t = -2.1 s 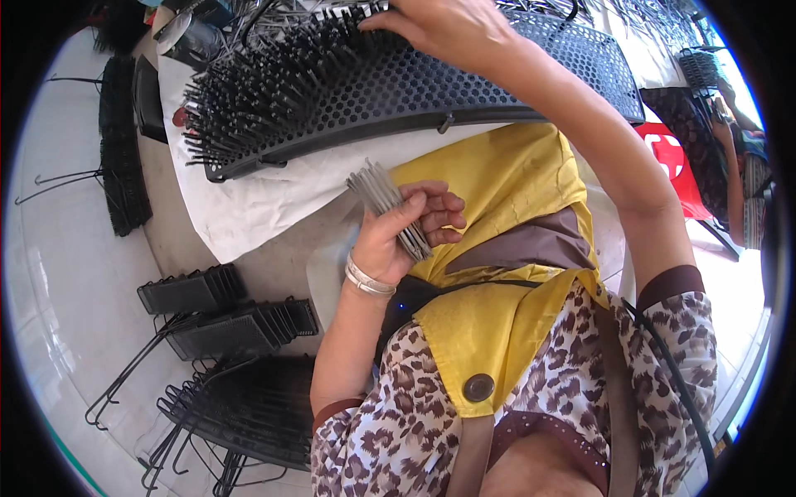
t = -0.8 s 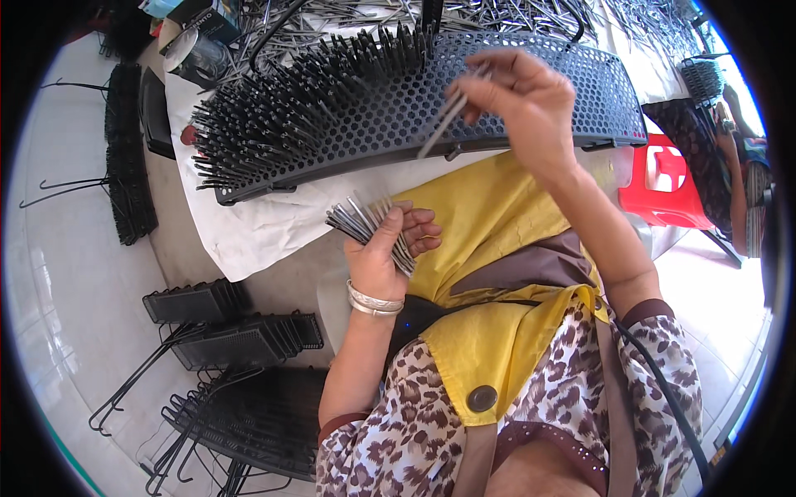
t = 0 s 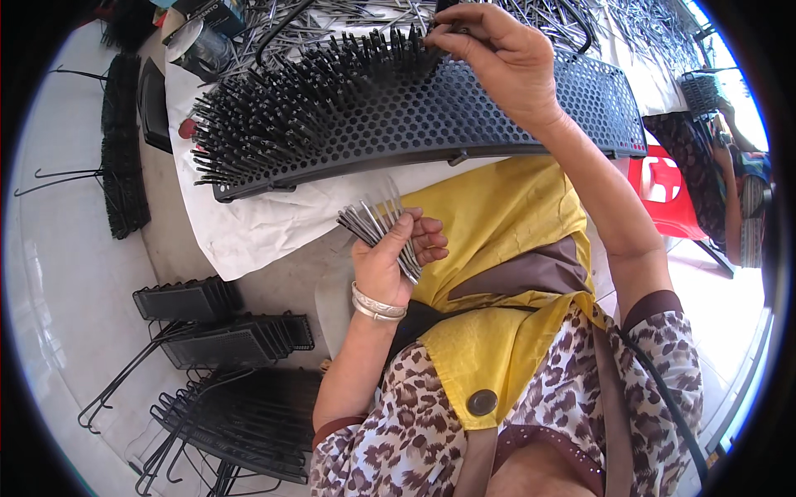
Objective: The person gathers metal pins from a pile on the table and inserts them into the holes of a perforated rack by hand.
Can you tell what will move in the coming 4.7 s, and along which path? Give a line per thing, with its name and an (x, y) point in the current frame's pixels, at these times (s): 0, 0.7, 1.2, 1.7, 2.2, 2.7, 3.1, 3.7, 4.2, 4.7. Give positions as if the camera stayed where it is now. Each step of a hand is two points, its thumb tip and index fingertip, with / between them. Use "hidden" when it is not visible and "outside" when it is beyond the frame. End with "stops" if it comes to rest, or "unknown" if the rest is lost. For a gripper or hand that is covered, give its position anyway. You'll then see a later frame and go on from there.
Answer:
left hand: (404, 217)/(417, 213) (404, 219)/(418, 217) (410, 219)/(423, 216) (415, 221)/(431, 216) stops
right hand: (445, 36)/(448, 20) (416, 45)/(429, 46) (395, 49)/(395, 42) (418, 114)/(419, 89) (461, 135)/(455, 138) (465, 42)/(463, 38) (423, 67)/(421, 54) (421, 56)/(423, 42) (406, 50)/(414, 43) (393, 62)/(400, 56)

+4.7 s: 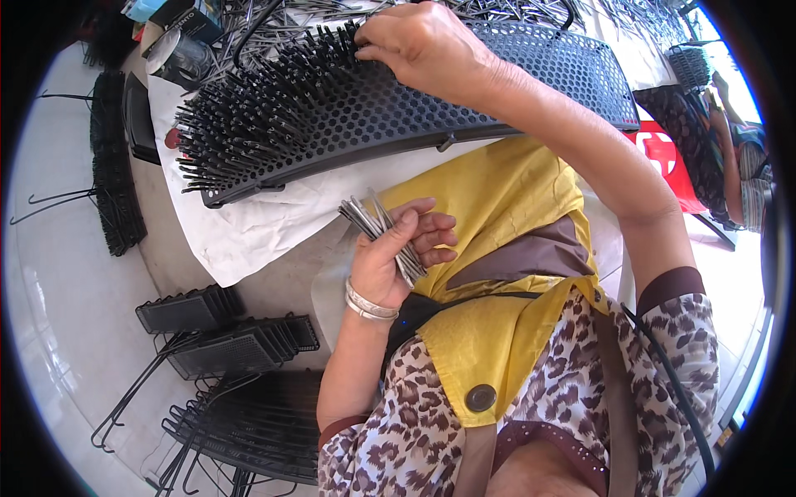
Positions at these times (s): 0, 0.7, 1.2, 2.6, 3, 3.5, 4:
bundle of metal pins: (383, 235) (393, 239) (373, 231) (389, 225) (391, 224) (402, 229) (374, 230)
left hand: (407, 214)/(428, 204) (419, 222)/(448, 217) (384, 203)/(409, 198) (403, 214)/(412, 207) (407, 217)/(421, 196) (427, 223)/(443, 206) (420, 215)/(420, 208)
right hand: (371, 52)/(378, 46) (397, 211)/(401, 206) (428, 76)/(421, 72) (363, 56)/(379, 57) (362, 58)/(374, 58) (406, 202)/(414, 205) (413, 191)/(412, 187)

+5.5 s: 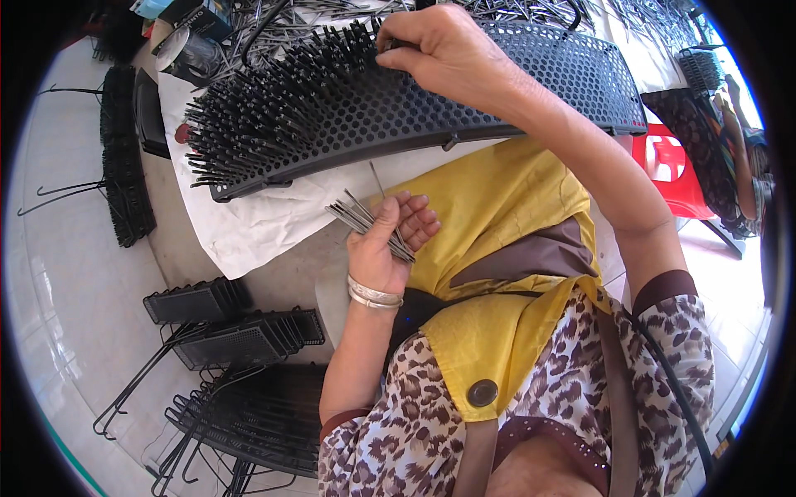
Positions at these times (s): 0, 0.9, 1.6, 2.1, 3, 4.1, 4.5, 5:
bundle of metal pins: (372, 227) hidden (384, 225) (407, 227) (374, 223) (378, 219) hidden hidden
right hand: (385, 56)/(393, 47) (390, 53)/(401, 46) (410, 183)/(413, 170) (413, 192)/(421, 198) (405, 72)/(399, 60) (344, 66)/(352, 58) (341, 82)/(350, 77) (347, 75)/(349, 66)

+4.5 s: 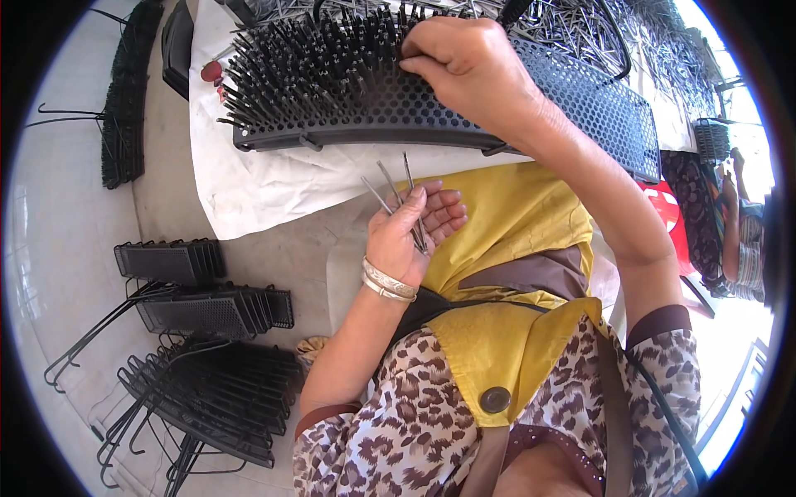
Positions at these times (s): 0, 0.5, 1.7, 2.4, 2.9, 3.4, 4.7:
bundle of metal pins: hidden hidden (408, 203) hidden hidden (409, 205) (503, 92)
right hand: (416, 60)/(424, 58) (424, 55)/(428, 48) (440, 41)/(451, 32) (433, 53)/(446, 26) (433, 47)/(441, 39) (429, 48)/(434, 41) (544, 63)/(527, 58)

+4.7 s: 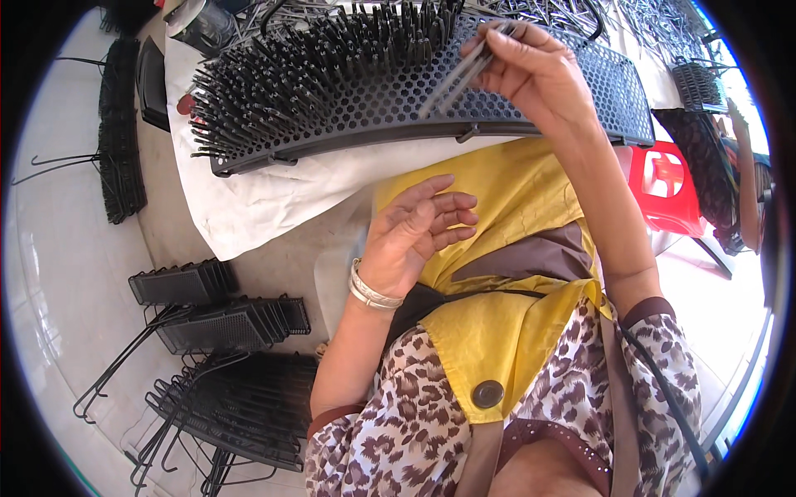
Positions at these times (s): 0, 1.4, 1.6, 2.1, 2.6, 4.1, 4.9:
right hand: (500, 36)/(482, 34) (420, 36)/(435, 33) (455, 28)/(460, 19) (554, 208)/(560, 205) (559, 248)/(563, 238) (579, 256)/(580, 239) (582, 265)/(580, 247)

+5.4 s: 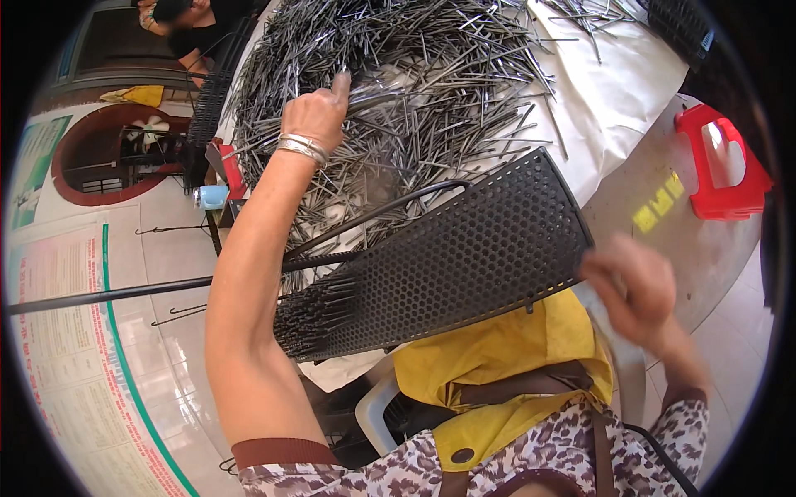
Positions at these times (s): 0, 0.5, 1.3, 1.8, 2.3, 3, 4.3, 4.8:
large bundle of metal pins: (363, 99) (376, 103) (323, 77) (359, 97) (343, 87) (372, 110) (387, 299) (393, 353)
left hand: (327, 114)/(338, 76) (354, 126)/(363, 100) (353, 96)/(342, 91) (372, 67)/(357, 72) (329, 58)/(336, 53) (358, 73)/(372, 79) (407, 313)/(397, 307) (407, 353)/(403, 341)
right hand: (585, 273)/(590, 263) (414, 106)/(379, 72) (476, 79)/(490, 81) (395, 119)/(396, 110) (366, 41)/(374, 78) (395, 94)/(404, 116) (438, 302)/(424, 302) (402, 328)/(404, 315)

